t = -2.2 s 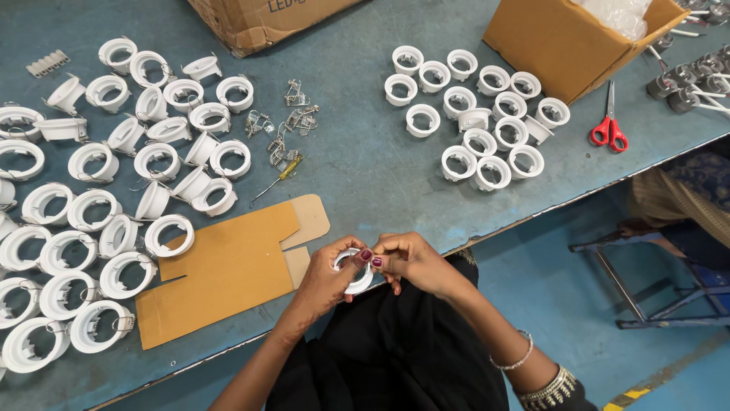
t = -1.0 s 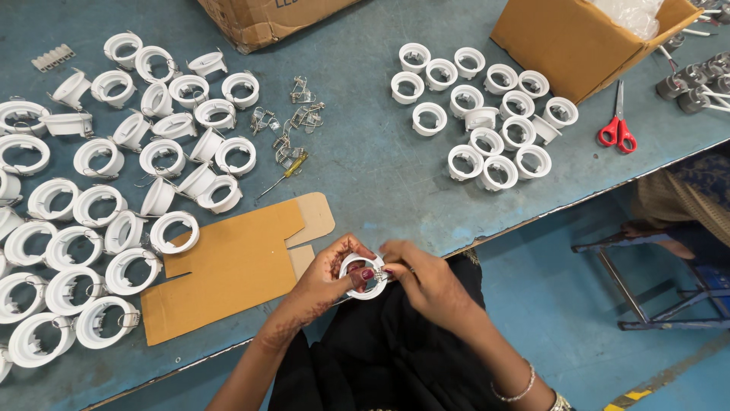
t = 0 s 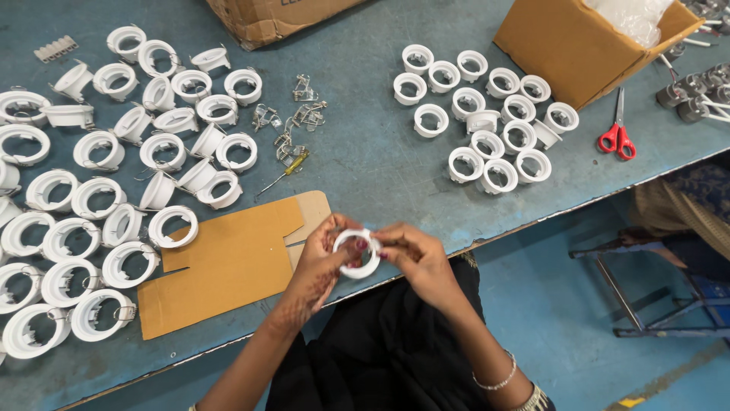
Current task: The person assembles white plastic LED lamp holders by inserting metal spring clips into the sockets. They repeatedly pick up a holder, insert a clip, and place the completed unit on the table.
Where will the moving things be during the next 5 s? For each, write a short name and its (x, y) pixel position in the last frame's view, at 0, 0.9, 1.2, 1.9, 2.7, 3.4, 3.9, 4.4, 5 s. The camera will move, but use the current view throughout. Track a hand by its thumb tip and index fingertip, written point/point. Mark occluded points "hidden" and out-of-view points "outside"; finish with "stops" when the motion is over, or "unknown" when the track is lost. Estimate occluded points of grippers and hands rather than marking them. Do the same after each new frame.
white plastic lamp holder: (356, 253) (300, 178) (304, 183) (332, 219) (328, 209) (325, 210) (335, 216) (338, 216) (336, 207)
metal spring clip: (375, 249) (310, 192) (310, 198) (333, 233) (331, 222) (326, 224) (337, 231) (338, 230) (344, 219)
metal spring clip: hidden hidden (326, 123) (368, 206) (368, 197) (367, 190) (362, 203) (366, 200) (373, 193)
metal spring clip: hidden hidden (316, 121) (361, 199) (359, 190) (333, 154) stops
left hand: (363, 241)/(358, 228) (288, 139)/(306, 152) (300, 154)/(312, 156) (352, 189)/(351, 195) (346, 182)/(353, 180) (345, 187)/(354, 177) (360, 200)/(363, 200) (362, 195)/(366, 199) (330, 163)/(359, 179)
right hand: (383, 252)/(374, 238) (308, 111)/(301, 105) (335, 130)/(338, 125) (376, 206)/(372, 205) (381, 198)/(382, 195) (375, 195)/(370, 193) (366, 207)/(361, 201) (370, 201)/(368, 199) (373, 201)/(365, 194)

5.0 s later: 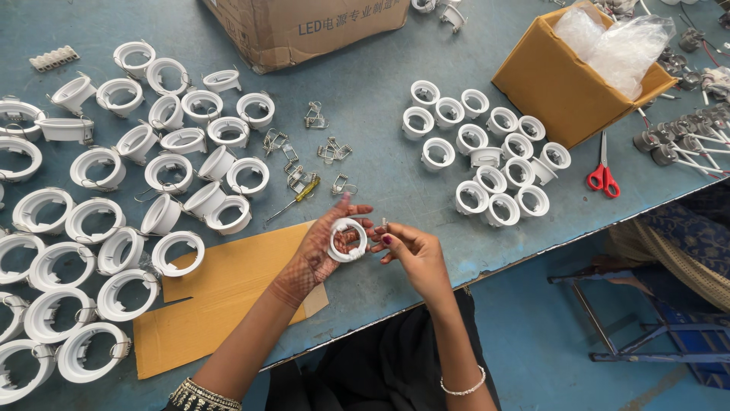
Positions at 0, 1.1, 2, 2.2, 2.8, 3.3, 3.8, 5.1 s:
white plastic lamp holder: (347, 240) (358, 237) (359, 239) (359, 240) (365, 247) (358, 234) (346, 233) (349, 237)
metal spring clip: (384, 227) (386, 231) (374, 275) (374, 272) (383, 274) (376, 250) (368, 221) hidden
left hand: (344, 197)/(368, 212) (354, 205)/(377, 218) (382, 240)/(376, 237) (388, 255)/(375, 244) (392, 258)/(379, 241) (380, 227)/(371, 224) (358, 209)/(361, 212) (334, 201)/(366, 220)
right hand: (386, 236)/(376, 227) (388, 241)/(382, 227) (378, 270)/(370, 273) (379, 268)/(368, 265) (385, 263)/(376, 268) (381, 241)/(372, 237) (366, 226)/(364, 224) (377, 232)/(362, 221)

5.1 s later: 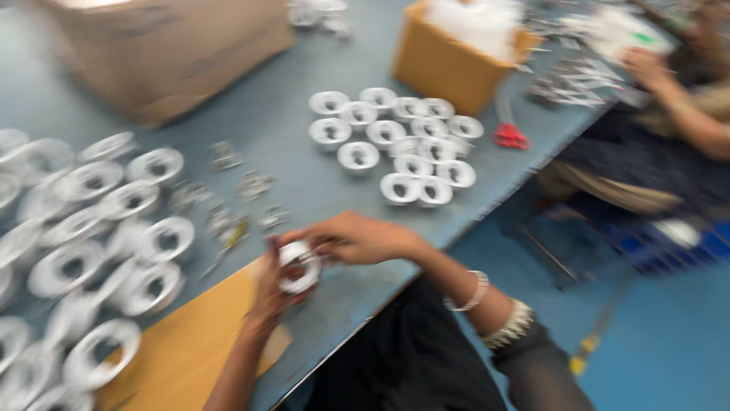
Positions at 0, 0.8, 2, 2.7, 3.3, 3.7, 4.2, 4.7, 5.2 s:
white plastic lamp holder: (297, 267) (304, 260) (302, 263) (296, 262) (280, 255) (281, 256) (283, 265) (297, 266) (290, 261)
metal spring clip: hidden (333, 271) (334, 286) (326, 272) (284, 233) (280, 235) (284, 241) (310, 243) (307, 250)
left hand: (269, 237)/(311, 244) (283, 238)/(316, 246) (321, 251)/(321, 258) (319, 248)/(306, 246) (269, 226)/(284, 235) (267, 224)/(294, 240) (279, 236)/(305, 245) (294, 242)/(301, 251) (298, 241)/(301, 244)
right hand: (320, 254)/(302, 249) (334, 265)/(320, 268) (332, 282)/(326, 285) (319, 257)/(310, 261) (287, 232)/(291, 235) (290, 228)/(288, 230) (290, 238)/(280, 235) (313, 251)/(309, 252) (312, 247)/(315, 258)

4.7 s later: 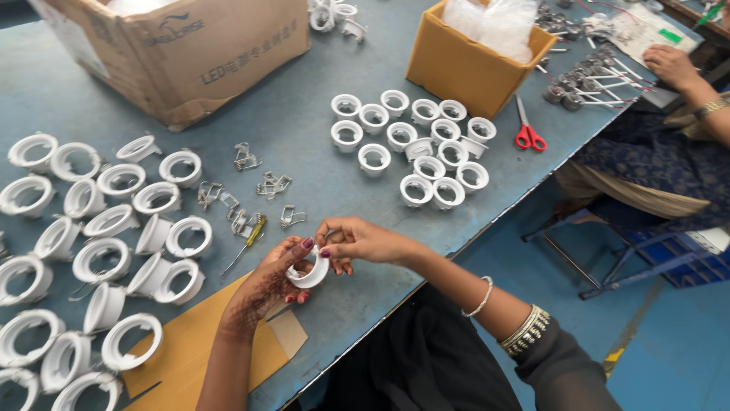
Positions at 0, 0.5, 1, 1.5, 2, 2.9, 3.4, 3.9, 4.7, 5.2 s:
white plastic lamp holder: (307, 266) (297, 263) (309, 271) (321, 261) (327, 264) (253, 149) (212, 132) stops
white plastic lamp holder: (374, 159) (374, 159) (374, 159) (374, 159) (374, 159) (374, 159) (374, 159) (340, 196) (348, 194) (348, 194)
metal spring clip: (321, 243) (317, 249) (331, 252) (333, 251) (336, 253) hidden hidden hidden hidden hidden
metal spring clip: (278, 185) (278, 185) (278, 185) (278, 185) (278, 185) (278, 185) (278, 185) (278, 185) (317, 235) (328, 241)
left hand: (304, 242)/(312, 250) (308, 240)/(312, 243) (321, 248)/(326, 254) (325, 257)/(328, 248) (334, 257)/(325, 251) (278, 231)/(291, 225) (286, 233)/(303, 245) (278, 228)/(289, 228) (300, 232)/(308, 218) (323, 239)/(328, 235)
right hand: (323, 250)/(320, 252) (322, 246)/(326, 257) (332, 255)/(339, 258) (339, 248)/(340, 245) (338, 247)/(337, 245) (258, 168)/(236, 140) (246, 161)/(230, 134) (332, 212)/(328, 194) (330, 236)/(322, 236) (332, 243)/(333, 235)

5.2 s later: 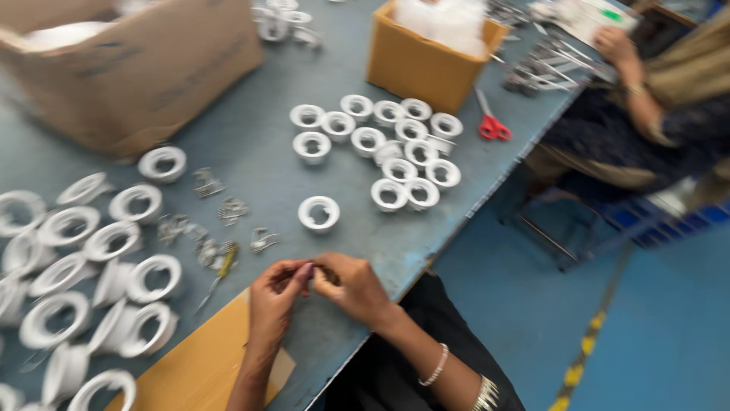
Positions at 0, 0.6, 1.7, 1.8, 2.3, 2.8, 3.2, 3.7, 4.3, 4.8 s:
white plastic lamp holder: (318, 213) (318, 213) (341, 244) (339, 265) (348, 332) (359, 341) (368, 352) (351, 343) (332, 335) (325, 335)
metal spring clip: (313, 269) (330, 272) (379, 251) (373, 273) (369, 340) (387, 352) (394, 366) (383, 358) (364, 346) (344, 327)
left hand: (307, 269)/(312, 262) (322, 268)/(322, 267) (328, 219)/(358, 218) (319, 247)/(355, 244) (318, 326)/(359, 312) (393, 346)/(370, 329) (403, 356)/(379, 338) (379, 344)/(357, 320) (352, 319)/(312, 302) (326, 306)/(301, 299)
right hand: (315, 273)/(315, 265) (335, 284)/(329, 278) (393, 260)/(370, 261) (387, 280)/(365, 287) (389, 339)/(381, 359) (398, 341)/(377, 345) (399, 351)/(383, 368) (379, 339)/(376, 350) (359, 330)/(344, 334) (342, 315)/(333, 318)

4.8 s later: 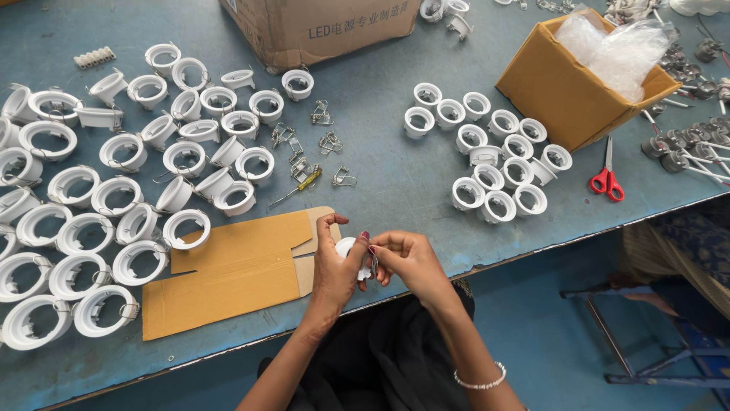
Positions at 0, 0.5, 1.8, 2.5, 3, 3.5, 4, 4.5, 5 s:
white plastic lamp holder: (354, 258) (351, 257) (362, 282) (365, 262) (364, 267) (362, 273) (360, 276) stops
metal spring clip: (372, 258) (367, 238) (382, 261) (386, 263) (385, 263) (382, 267) (378, 269) (376, 277) (374, 276)
left hand: (367, 232)/(348, 219) (356, 225)/(346, 213) (381, 257)/(371, 300) (386, 252)/(385, 252) (386, 255)/(382, 260) (383, 260)/(377, 264) (373, 263)/(374, 273) (370, 285)/(369, 269) (371, 284)/(361, 270)
right hand: (375, 248)/(366, 248) (370, 237)/(366, 241) (387, 259)/(376, 254) (392, 265)/(389, 271) (390, 265)/(387, 275) (384, 269)/(383, 280) (381, 273)/(382, 278) (385, 277)/(385, 270) (379, 267)/(378, 260)

